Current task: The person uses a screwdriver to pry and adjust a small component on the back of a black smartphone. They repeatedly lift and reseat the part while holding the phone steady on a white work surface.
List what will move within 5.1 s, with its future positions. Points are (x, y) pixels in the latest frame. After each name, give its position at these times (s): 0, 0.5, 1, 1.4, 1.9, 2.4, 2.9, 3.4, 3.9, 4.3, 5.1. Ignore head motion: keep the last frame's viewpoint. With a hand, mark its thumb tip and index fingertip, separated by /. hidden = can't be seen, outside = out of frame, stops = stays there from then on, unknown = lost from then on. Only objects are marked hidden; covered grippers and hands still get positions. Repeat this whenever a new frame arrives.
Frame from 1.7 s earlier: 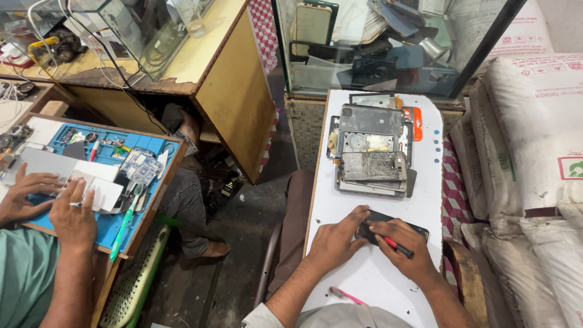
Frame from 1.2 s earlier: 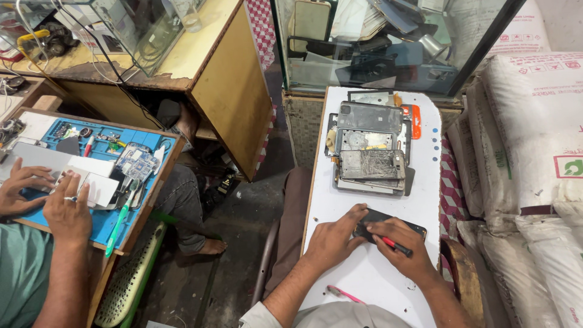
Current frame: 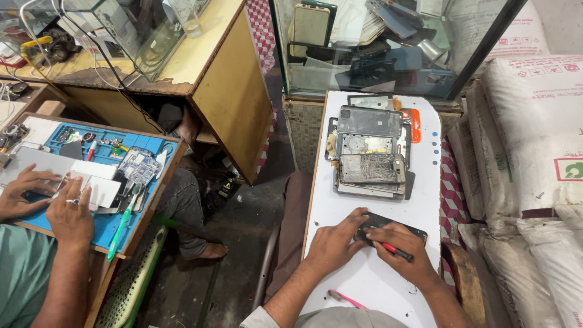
red and black screwdriver: (390, 248) (391, 247) (389, 249) (388, 248) (389, 250) (407, 245) stops
left hand: (364, 247)/(364, 218) (364, 247)/(365, 216) (363, 246)/(364, 216) (362, 246)/(363, 217) (361, 246)/(364, 215) (371, 245)/(372, 210) (367, 249)/(368, 216) stops
right hand: (375, 244)/(370, 232) (376, 245)/(369, 233) (374, 247)/(367, 235) (375, 245)/(368, 233) (375, 246)/(368, 233) (389, 240)/(383, 228) (388, 239)/(381, 232) stops

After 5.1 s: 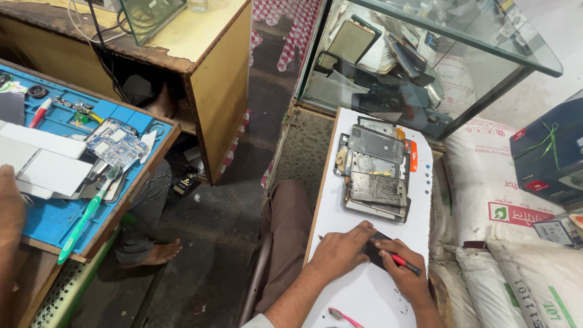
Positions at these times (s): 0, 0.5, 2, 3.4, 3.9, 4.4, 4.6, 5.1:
black smartphone: (386, 252) (391, 250) (393, 249) (395, 251) (389, 248) (398, 248) stops
left hand: (366, 262)/(372, 230) (369, 258)/(374, 229) (368, 259)/(372, 229) (369, 260)/(374, 231) (365, 257)/(371, 228) (373, 258)/(379, 216) stops
right hand: (381, 255)/(375, 247) (382, 253)/(378, 244) (374, 259)/(374, 244) (379, 258)/(378, 246) (378, 250)/(378, 240) (384, 254)/(387, 245) stops

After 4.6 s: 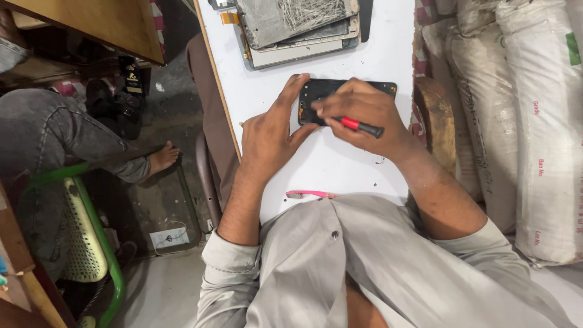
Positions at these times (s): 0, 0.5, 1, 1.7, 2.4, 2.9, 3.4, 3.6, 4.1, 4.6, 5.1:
red and black screwdriver: (350, 123) (354, 122) (349, 120) (355, 113) (352, 112) (348, 123) (343, 125) (339, 124) (334, 122) (339, 119) (335, 123)
black smartphone: (347, 104) (347, 103) (345, 101) (338, 112) (341, 109) stops
left hand: (319, 130)/(299, 74) (318, 129)/(302, 76) (314, 128)/(300, 76) (306, 124)/(294, 119) (297, 115)/(288, 114) (315, 128)/(300, 101) (317, 137)/(304, 96) stops
right hand: (327, 125)/(321, 115) (330, 124)/(325, 114) (326, 119)/(321, 108) (332, 110)/(321, 90) (331, 109)/(321, 97) (331, 116)/(320, 104) (321, 127)/(317, 109) (317, 129)/(316, 110) (322, 122)/(316, 110) (320, 117)/(319, 104) (321, 124)/(317, 112)

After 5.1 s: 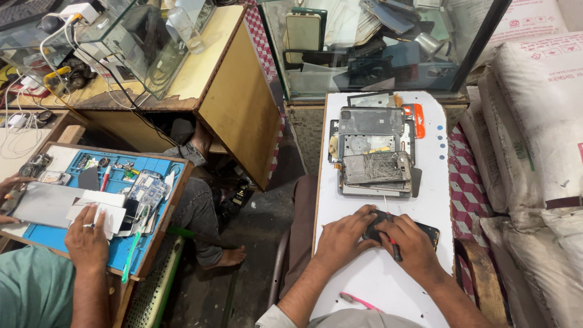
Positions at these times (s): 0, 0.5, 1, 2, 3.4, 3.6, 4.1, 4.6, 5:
red and black screwdriver: (393, 239) (394, 240) (393, 240) (432, 242) (419, 244) (418, 243) (419, 235) (420, 242) (402, 248)
black smartphone: (401, 231) (402, 231) (402, 231) (402, 230) (402, 231) (401, 232) (396, 231) (396, 232) (390, 220)
left hand: (376, 247)/(372, 216) (377, 247)/(373, 216) (378, 248)/(373, 217) (381, 245)/(374, 217) (379, 233)/(371, 229) (377, 234)/(371, 231) (379, 249)/(373, 211) (378, 244)/(377, 201) (379, 225)/(376, 198)
right hand: (381, 237)/(380, 227) (383, 239)/(381, 227) (385, 239)/(382, 227) (414, 236)/(408, 231) (401, 241)/(402, 233) (400, 241)/(402, 232) (403, 233)/(404, 220) (402, 235)/(401, 223) (385, 241)/(385, 227)

